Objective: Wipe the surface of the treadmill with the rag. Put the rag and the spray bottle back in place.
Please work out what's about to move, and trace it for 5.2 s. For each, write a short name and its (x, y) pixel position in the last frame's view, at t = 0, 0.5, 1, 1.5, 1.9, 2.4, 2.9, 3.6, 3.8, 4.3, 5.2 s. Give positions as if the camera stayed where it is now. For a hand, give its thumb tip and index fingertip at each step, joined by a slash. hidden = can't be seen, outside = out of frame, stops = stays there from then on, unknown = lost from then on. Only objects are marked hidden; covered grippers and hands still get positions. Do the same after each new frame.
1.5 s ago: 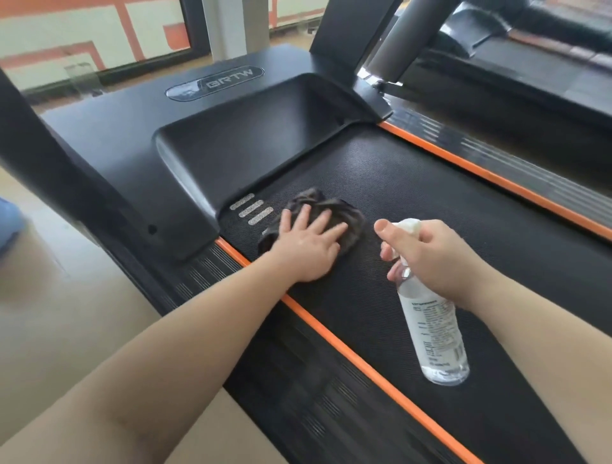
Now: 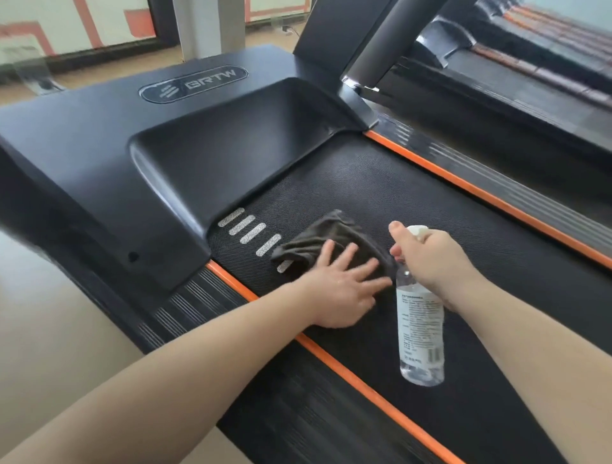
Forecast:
dark gray rag: (333, 244) (280, 201) (369, 256) (355, 260) (360, 247) (367, 266) (367, 233) (385, 226) (376, 236) (370, 263) (279, 230)
clear spray bottle with white label: (419, 311) (421, 315) (432, 328) (436, 342) (454, 308) (480, 331) (464, 306) (420, 276) (417, 281) (436, 299) (313, 241)
left hand: (375, 297)/(390, 275) (314, 222)/(310, 200) (363, 256)/(375, 251) (332, 253)/(301, 240) (328, 206)/(312, 186) (317, 245)/(327, 234) (346, 199)/(328, 198) (353, 233)/(387, 231) (374, 235)/(366, 212) (390, 255)/(387, 249) (343, 296)/(303, 212)
right hand: (393, 220)/(393, 256) (389, 222)/(390, 257) (397, 251)/(416, 273) (391, 275)/(400, 283) (427, 238)/(427, 251) (437, 275)/(422, 265) (430, 247)/(432, 239) (390, 225)/(394, 215) (398, 236)/(394, 220) (415, 239)/(411, 226) (308, 145)/(308, 169)

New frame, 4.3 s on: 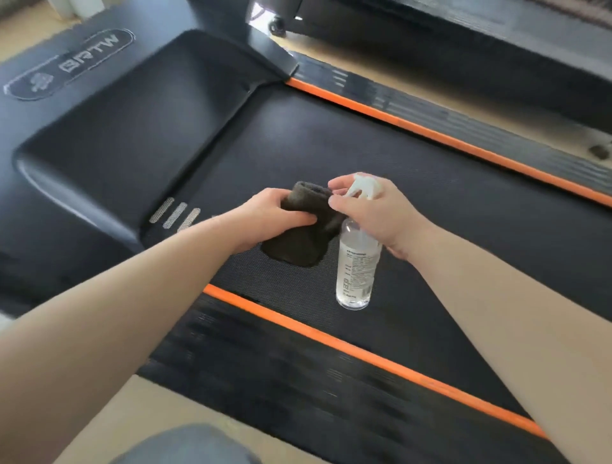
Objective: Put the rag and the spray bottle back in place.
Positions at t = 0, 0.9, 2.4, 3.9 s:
dark gray rag: (302, 228) (186, 234) outside outside
clear spray bottle with white label: (359, 249) (221, 237) outside outside
left hand: (316, 217)/(313, 212) (255, 283)/(210, 207) outside outside
right hand: (332, 199)/(327, 187) (180, 149)/(188, 174) outside outside

